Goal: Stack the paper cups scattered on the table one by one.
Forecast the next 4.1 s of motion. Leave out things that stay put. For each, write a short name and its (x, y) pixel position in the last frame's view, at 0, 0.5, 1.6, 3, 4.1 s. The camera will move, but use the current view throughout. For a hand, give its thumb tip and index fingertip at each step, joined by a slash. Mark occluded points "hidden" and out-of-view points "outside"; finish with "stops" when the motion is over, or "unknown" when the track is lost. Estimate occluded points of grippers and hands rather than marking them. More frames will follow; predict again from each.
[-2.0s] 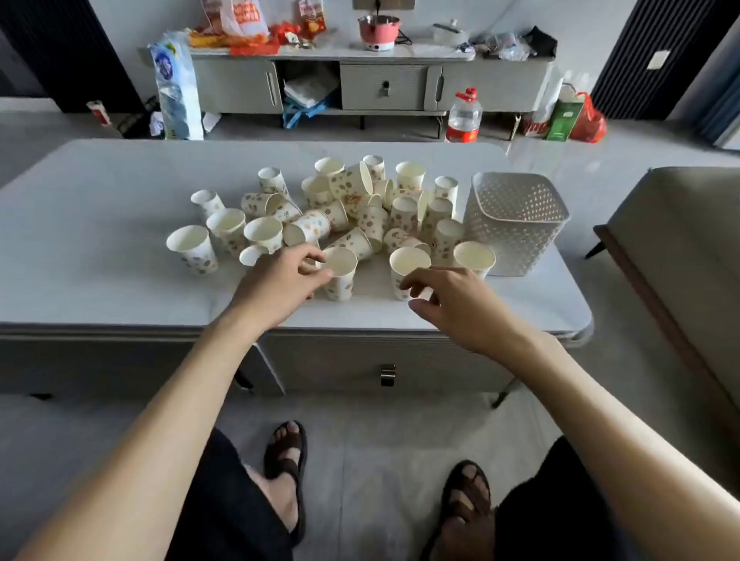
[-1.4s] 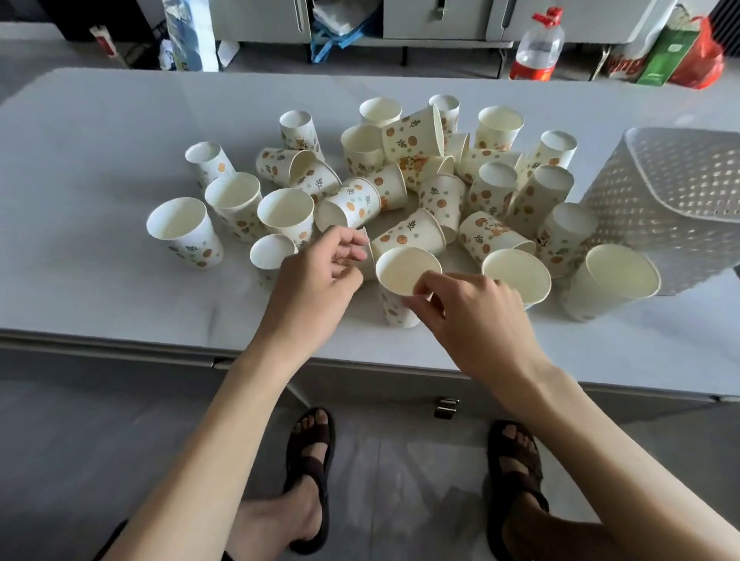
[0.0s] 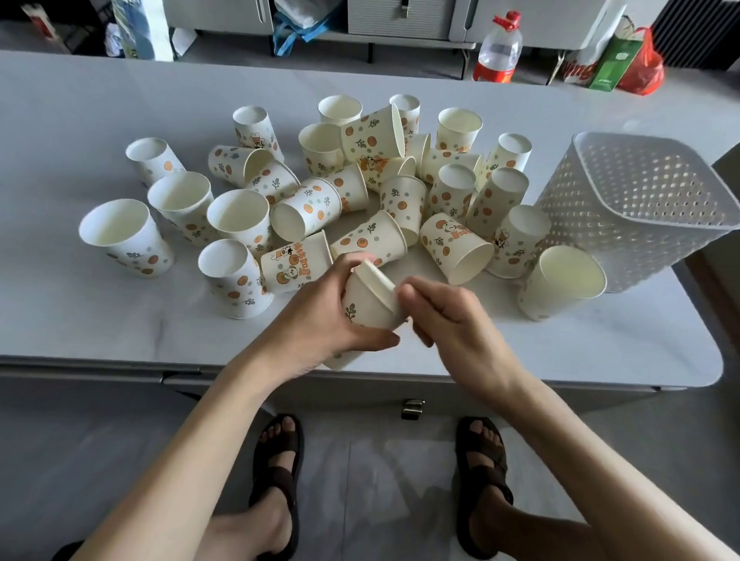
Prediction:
orange-patterned paper cup: (361, 315) (352, 310) (345, 301) (316, 302) (331, 304)
orange-patterned paper cup: (454, 246) (454, 243) (359, 272) hidden hidden
orange-patterned paper cup: (373, 135) (373, 135) (373, 135) (325, 254) hidden
orange-patterned paper cup: (370, 241) (370, 241) (370, 241) (370, 241) (352, 253)
left hand: (396, 342)/(378, 259) (391, 327)/(365, 266) (384, 316)/(362, 245) (350, 305)/(328, 241) (365, 317)/(344, 227)
right hand: (400, 289)/(415, 326) (453, 263)/(455, 244) (384, 281)/(372, 297) (356, 249)/(345, 261) (368, 248)/(366, 267)

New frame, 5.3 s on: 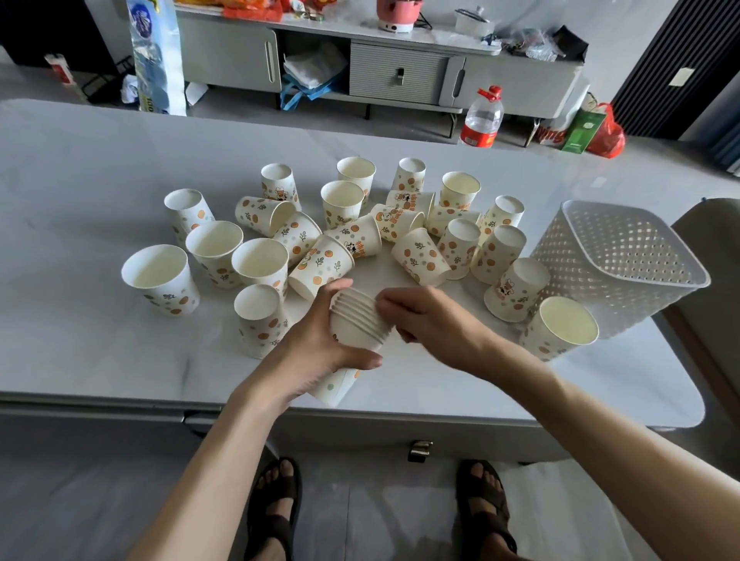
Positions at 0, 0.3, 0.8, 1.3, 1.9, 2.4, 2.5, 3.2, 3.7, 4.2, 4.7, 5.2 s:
orange-patterned paper cup: (347, 355) (343, 344) (346, 343) (374, 353) (420, 351) (435, 370) (438, 369) (406, 337) (404, 339) (383, 341) (384, 341) (397, 354)
orange-patterned paper cup: (421, 256) (421, 256) (421, 292) (435, 279) hidden hidden hidden hidden hidden hidden hidden hidden
orange-patterned paper cup: (560, 327) (560, 327) (560, 327) (560, 327) (558, 327) (525, 303) (500, 318) hidden hidden hidden hidden hidden
orange-patterned paper cup: (517, 289) (517, 289) (517, 289) (517, 289) (517, 289) (517, 289) (517, 289) (514, 292) (492, 302) (459, 322) (473, 302) (429, 317)
left hand: (380, 363)/(355, 282) (377, 345)/(348, 281) (380, 345)/(355, 277) (408, 363)/(388, 278) (459, 365)/(437, 283) (467, 390)/(460, 293) (469, 389)/(462, 289) (444, 342)/(416, 264) (440, 345)/(413, 264) (419, 341)/(388, 268) (411, 374)/(395, 285) (432, 376)/(402, 299)
right hand: (381, 301)/(399, 327) (385, 271)/(381, 276) (410, 274)/(424, 253) (467, 262)/(469, 279) (521, 328)/(544, 309) (543, 305)/(540, 329) (512, 312)/(521, 348) (515, 301)/(534, 295) (503, 289)/(519, 291) (435, 353)/(464, 307) (477, 307)/(481, 286) (432, 305)/(413, 286)

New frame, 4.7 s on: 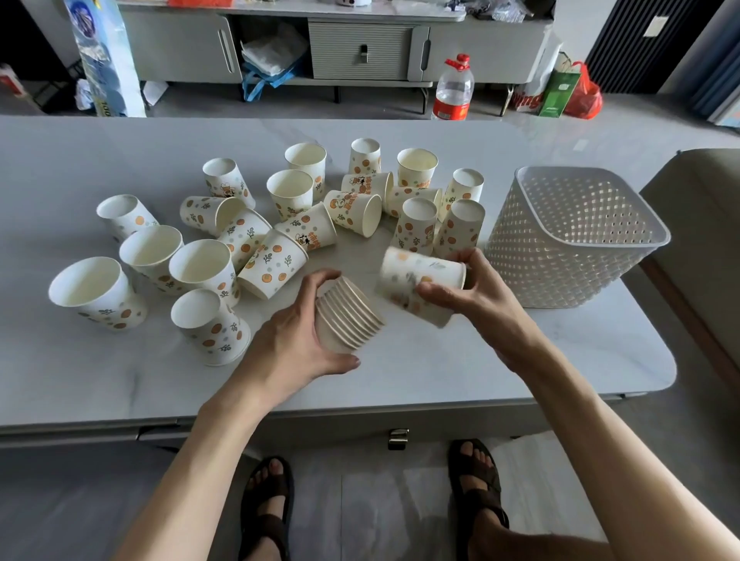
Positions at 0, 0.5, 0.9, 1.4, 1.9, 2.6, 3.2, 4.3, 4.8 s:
orange-patterned paper cup: (332, 335) (345, 348) (321, 329) (317, 338) (324, 345) (319, 342) (314, 339) (308, 345) (315, 346)
orange-patterned paper cup: (421, 285) (377, 306) hidden hidden hidden hidden hidden hidden hidden
orange-patterned paper cup: (415, 224) (415, 224) (411, 228) (385, 221) (375, 258) (341, 262) hidden hidden hidden
orange-patterned paper cup: (460, 228) (460, 228) (460, 228) (460, 228) (460, 228) (460, 228) (460, 228) (393, 258) (336, 288)
left hand: (363, 367)/(339, 275) (383, 367)/(349, 289) (352, 306)/(320, 271) (358, 325)/(321, 268) (361, 345)/(338, 267) (358, 338)/(324, 244) (359, 331)/(320, 252) (350, 347)/(316, 260) (354, 347)/(316, 255)
right hand: (422, 290)/(433, 266) (376, 293)/(360, 275) (408, 237)/(421, 212) (397, 206)/(408, 207) (375, 279)/(363, 218) (338, 262)/(348, 284) (401, 228)/(418, 212) (394, 295)/(402, 250) (362, 330)/(329, 258)

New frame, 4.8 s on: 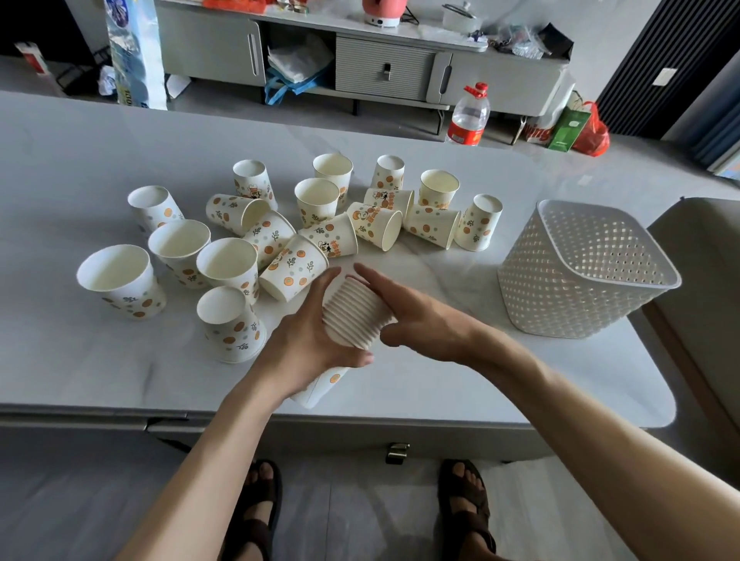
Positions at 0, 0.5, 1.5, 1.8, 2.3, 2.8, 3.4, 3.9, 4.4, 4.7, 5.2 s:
orange-patterned paper cup: (335, 353) (324, 351) (339, 348) (336, 346) (340, 353) (320, 348) (316, 355) (315, 353) (301, 370) (303, 365) (328, 351)
orange-patterned paper cup: (432, 224) (432, 224) (432, 224) (430, 218) (434, 246) hidden hidden hidden hidden hidden hidden
orange-patterned paper cup: (331, 237) (331, 237) (331, 237) (331, 237) (331, 237) (331, 237) (387, 257) (344, 275) hidden hidden hidden
orange-patterned paper cup: (294, 267) (294, 267) (294, 267) (294, 267) (294, 267) (294, 267) (294, 267) (294, 267) (319, 276) (362, 253) (356, 276)
left hand: (375, 358)/(343, 265) (363, 347)/(330, 268) (378, 348)/(345, 264) (373, 346)/(339, 261) (378, 356)/(349, 269) (360, 345)/(321, 259) (353, 357)/(313, 266) (353, 359)/(317, 265) (337, 377)/(310, 282) (339, 370)/(314, 281) (360, 343)/(325, 264)
right hand: (383, 342)/(355, 269) (373, 238)/(371, 220) (422, 251)/(408, 237) (418, 230)/(418, 228) (453, 242)/(452, 227) (374, 234)/(357, 240) (419, 241)/(418, 231) (362, 271)/(360, 280) (334, 272)/(331, 279) (392, 237)/(383, 255) (349, 299)/(374, 307)

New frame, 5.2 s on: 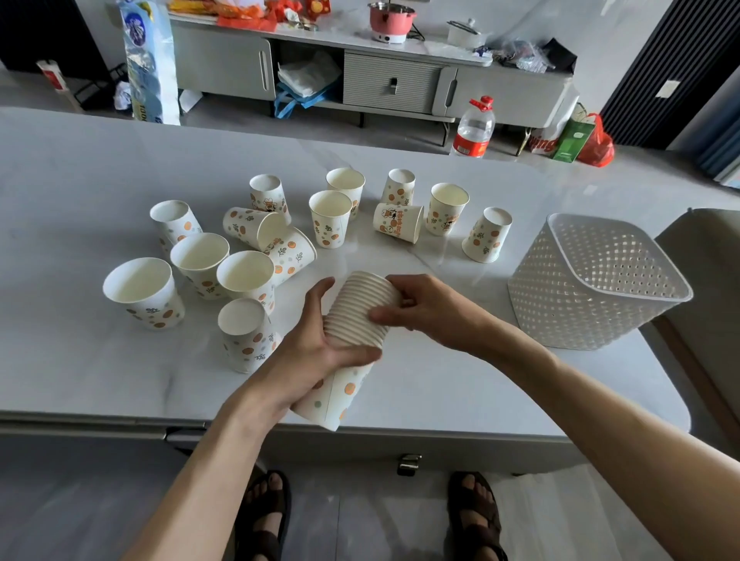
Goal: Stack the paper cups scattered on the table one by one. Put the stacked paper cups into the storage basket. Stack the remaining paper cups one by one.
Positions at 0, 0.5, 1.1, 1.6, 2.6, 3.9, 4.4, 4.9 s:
orange-patterned paper cup: (345, 362) (395, 341) (656, 204) (609, 250) (620, 252) (620, 252) hidden hidden
orange-patterned paper cup: (398, 221) (398, 221) (398, 221) (398, 221) (398, 221) (321, 303) (178, 326) (230, 316)
orange-patterned paper cup: (246, 333) (246, 333) (246, 333) (246, 333) (246, 333) (246, 333) (258, 338) (331, 331)
left hand: (378, 355)/(342, 277) (393, 315)/(391, 286) (623, 202)/(627, 220) (558, 257)/(548, 234) (474, 256)/(472, 257) (344, 335)/(300, 259) (192, 319)/(149, 291) (244, 314)/(215, 288)
right hand: (366, 312)/(390, 319) (414, 339)/(433, 281) (663, 227)/(735, 140) (603, 269)/(625, 223) (569, 241)/(559, 225) (337, 284)/(338, 282) (230, 355)/(257, 321) (298, 343)/(332, 283)

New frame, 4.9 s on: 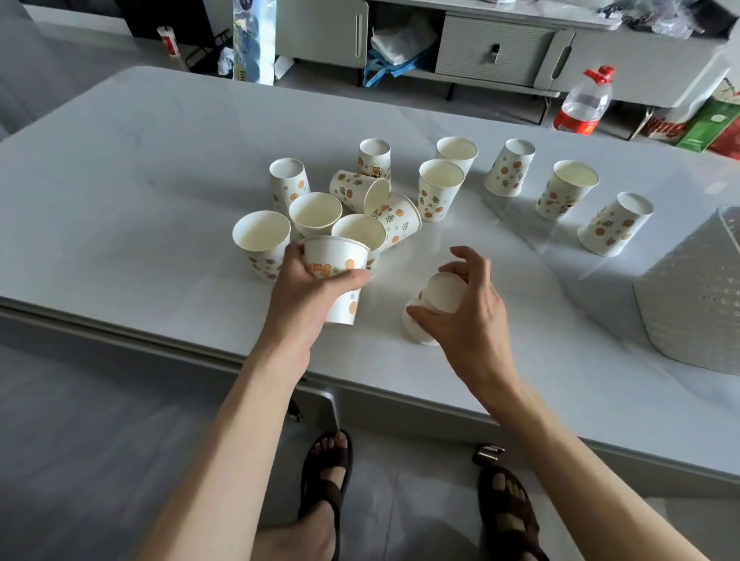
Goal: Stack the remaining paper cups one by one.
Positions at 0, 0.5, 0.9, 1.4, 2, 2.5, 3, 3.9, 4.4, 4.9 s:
orange-patterned paper cup: (335, 278) (357, 294) (376, 312) (346, 299) (324, 288) (330, 295) (325, 297) (318, 286) (335, 285) (318, 285)
orange-patterned paper cup: (435, 307) (457, 277) (425, 306) hidden hidden hidden hidden hidden hidden hidden
orange-patterned paper cup: (397, 219) (397, 219) (397, 219) (397, 219) (397, 219) (399, 233) (393, 242) hidden hidden hidden
orange-patterned paper cup: (360, 192) (360, 192) (360, 192) (360, 192) (360, 192) (360, 192) (360, 192) (361, 200) (363, 238) hidden
left hand: (368, 276)/(336, 247) (391, 319)/(356, 250) (395, 351)/(390, 277) (376, 322)/(337, 258) (360, 309)/(320, 236) (356, 317)/(333, 258) (349, 321)/(324, 239) (341, 301)/(313, 239) (363, 303)/(321, 214) (341, 298)/(310, 241)
right hand: (407, 314)/(450, 256) (451, 291)/(454, 273) (433, 290)/(435, 269) (394, 264)/(379, 229) (389, 231)/(395, 261) (410, 237)/(429, 219) (419, 232)/(411, 260) (373, 207)/(361, 199) (377, 229)/(372, 215) (335, 239)/(322, 218)

